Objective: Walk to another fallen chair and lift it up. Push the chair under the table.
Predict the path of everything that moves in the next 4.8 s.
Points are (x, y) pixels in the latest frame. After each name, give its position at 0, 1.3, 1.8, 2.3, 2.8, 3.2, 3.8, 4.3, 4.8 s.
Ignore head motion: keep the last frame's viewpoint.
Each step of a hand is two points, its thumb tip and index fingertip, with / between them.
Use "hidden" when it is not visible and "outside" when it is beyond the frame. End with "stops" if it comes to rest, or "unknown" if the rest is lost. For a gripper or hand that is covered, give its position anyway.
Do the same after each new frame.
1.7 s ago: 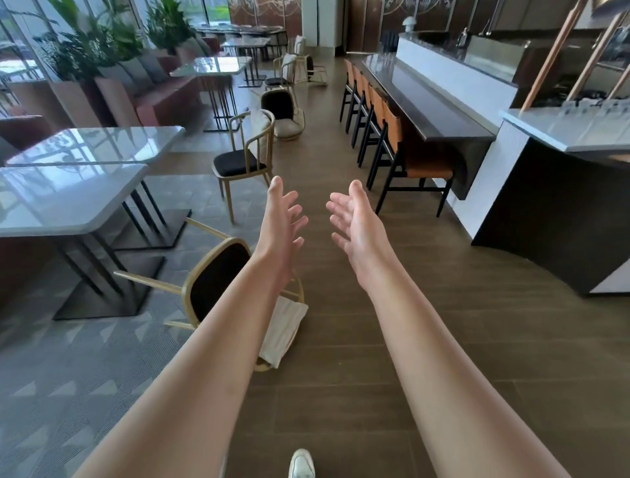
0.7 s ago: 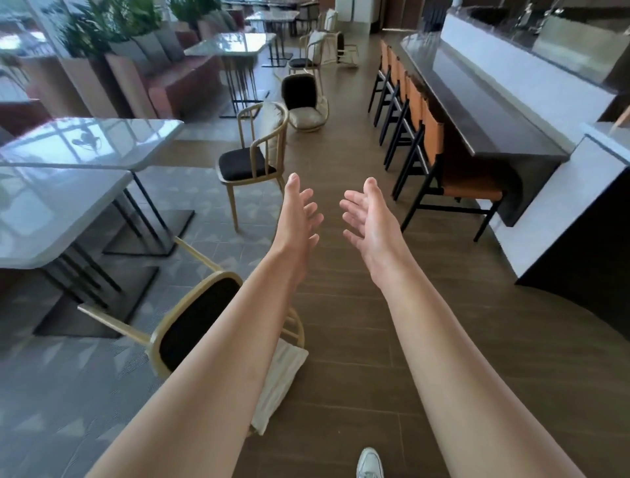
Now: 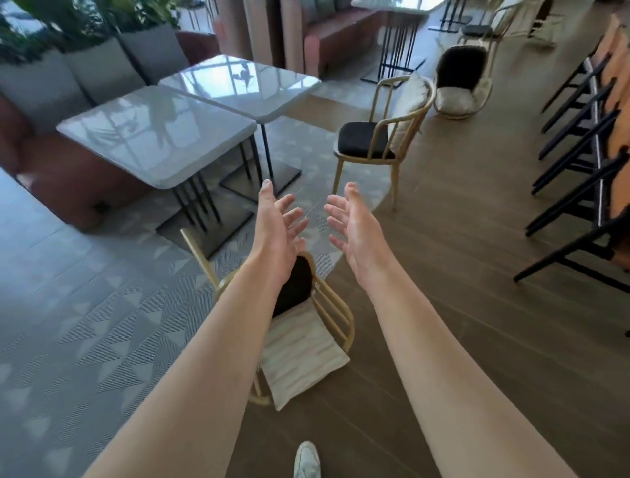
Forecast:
left hand: (272, 185)/(298, 195) (268, 293)/(277, 297) (283, 349)/(291, 349) (300, 373)/(306, 372) (305, 375)/(307, 381) (306, 380)/(306, 381) (307, 387)/(306, 383) (307, 386)/(305, 383) (303, 382)/(302, 377)
right hand: (348, 185)/(330, 194) (318, 268)/(309, 279) (313, 332)/(307, 339) (319, 356)/(315, 360) (322, 363)/(320, 369) (318, 370)/(325, 372) (319, 374)/(322, 369) (321, 373)/(323, 368) (325, 372)/(325, 367)

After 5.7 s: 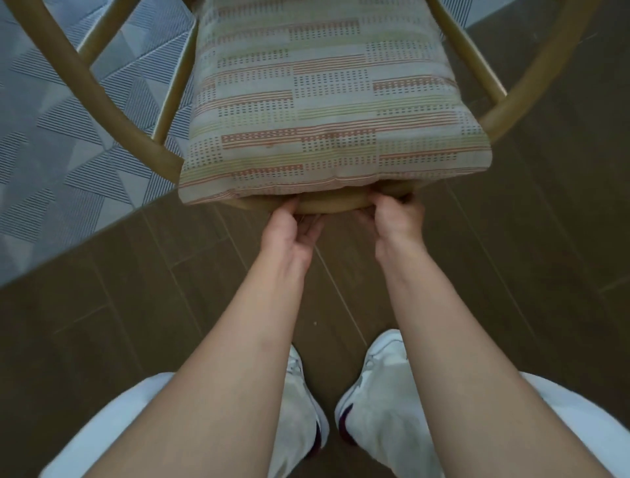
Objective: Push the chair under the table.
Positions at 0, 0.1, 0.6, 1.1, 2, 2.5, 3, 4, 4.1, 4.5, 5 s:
left hand: (305, 195)/(305, 192) (307, 195)/(304, 193) (303, 49)/(291, 82) outside unknown
right hand: (361, 193)/(375, 180) (372, 194)/(384, 180) (436, 26)/(456, 24) outside unknown

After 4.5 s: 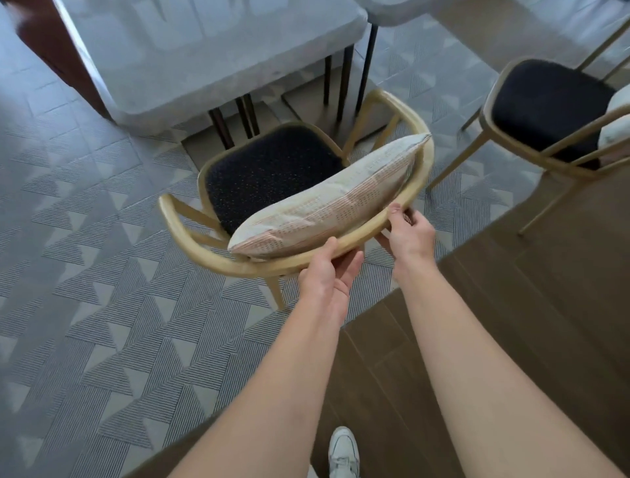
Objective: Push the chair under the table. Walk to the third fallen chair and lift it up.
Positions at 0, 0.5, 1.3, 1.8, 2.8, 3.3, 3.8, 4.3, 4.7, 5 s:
right hand: (391, 203)/(391, 206) (379, 220)/(378, 212) unknown

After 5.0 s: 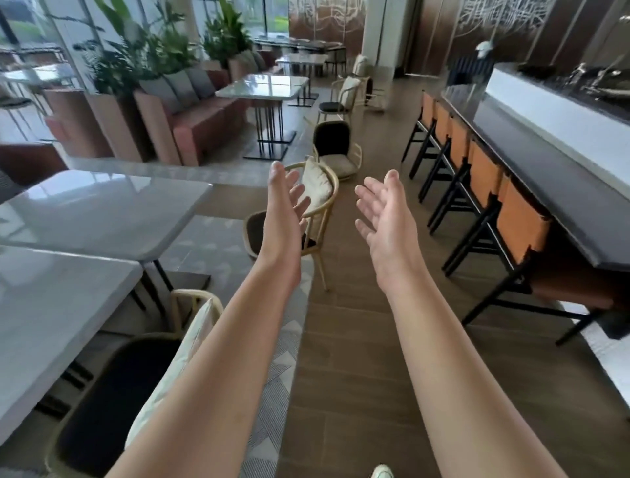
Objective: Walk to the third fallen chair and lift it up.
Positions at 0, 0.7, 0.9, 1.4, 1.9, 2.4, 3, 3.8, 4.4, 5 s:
left hand: (277, 166)/(302, 168) (372, 117)/(377, 124) (368, 110)/(374, 118) (367, 77)/(375, 84) (376, 80)/(382, 87) (383, 63)/(385, 70) (377, 55)/(381, 60) (370, 60)/(371, 65) (363, 67)/(364, 73) (355, 78)/(357, 83)
right hand: (390, 173)/(365, 177) (428, 123)/(407, 131) (420, 117)/(401, 124) (408, 83)/(398, 90) (409, 85)/(401, 91) (404, 67)/(396, 73) (396, 57)/(391, 63) (384, 62)/(381, 66) (375, 67)/(373, 68) (367, 80)/(364, 84)

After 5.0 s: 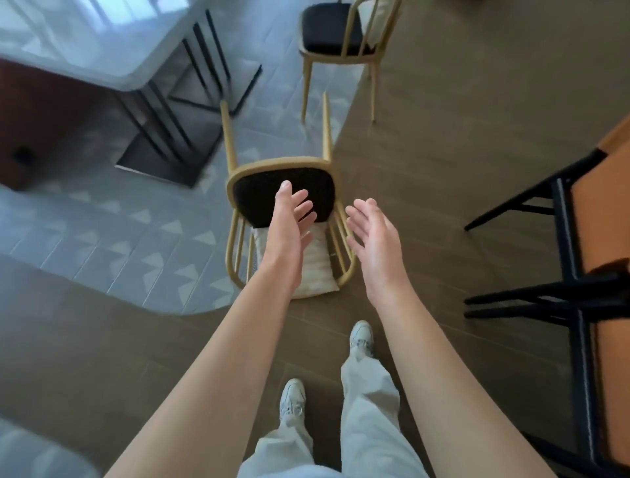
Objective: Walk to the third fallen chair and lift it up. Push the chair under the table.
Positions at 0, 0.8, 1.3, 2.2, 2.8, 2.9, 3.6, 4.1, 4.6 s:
left hand: (288, 186)/(311, 190) (288, 253)/(299, 256) (294, 288)/(297, 294) (289, 288)/(289, 290) (292, 280)/(290, 280) (291, 277)/(290, 276) (284, 250)/(285, 248) (276, 207)/(279, 209) (267, 163)/(267, 165)
right hand: (366, 204)/(351, 202) (313, 245)/(307, 247) (314, 283)/(312, 289) (309, 282)/(313, 286) (311, 271)/(316, 275) (312, 268)/(317, 272) (312, 248)/(316, 247) (309, 207)/(312, 206) (303, 161)/(306, 160)

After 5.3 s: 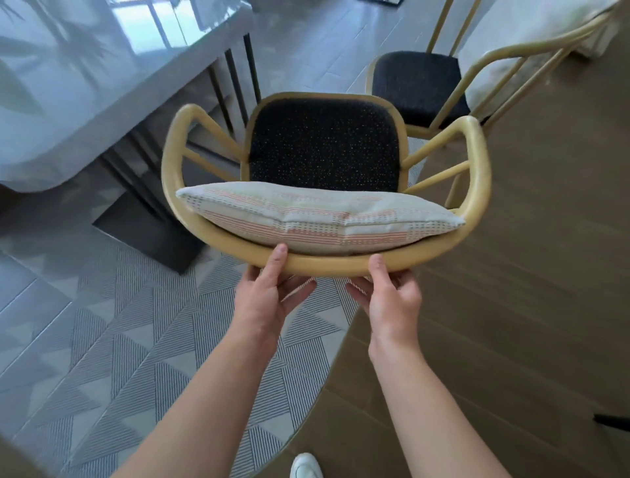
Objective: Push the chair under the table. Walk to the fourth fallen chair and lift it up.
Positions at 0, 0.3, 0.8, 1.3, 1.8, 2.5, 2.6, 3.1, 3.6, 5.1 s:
left hand: (285, 246)/(285, 248) (290, 207)/(290, 211) (294, 155)/(294, 164) (298, 136)/(296, 149) (332, 169)/(326, 186) (266, 175)/(256, 199) (259, 179)/(256, 193) (294, 238)/(283, 256) (309, 263)/(307, 278) unknown
right hand: (373, 254)/(375, 254) (374, 214)/(376, 217) (375, 159)/(376, 166) (376, 140)/(376, 144) (414, 151)/(407, 167) (390, 176)/(422, 186) (387, 171)/(421, 178) (420, 191)/(425, 194) (425, 170)/(428, 170) unknown

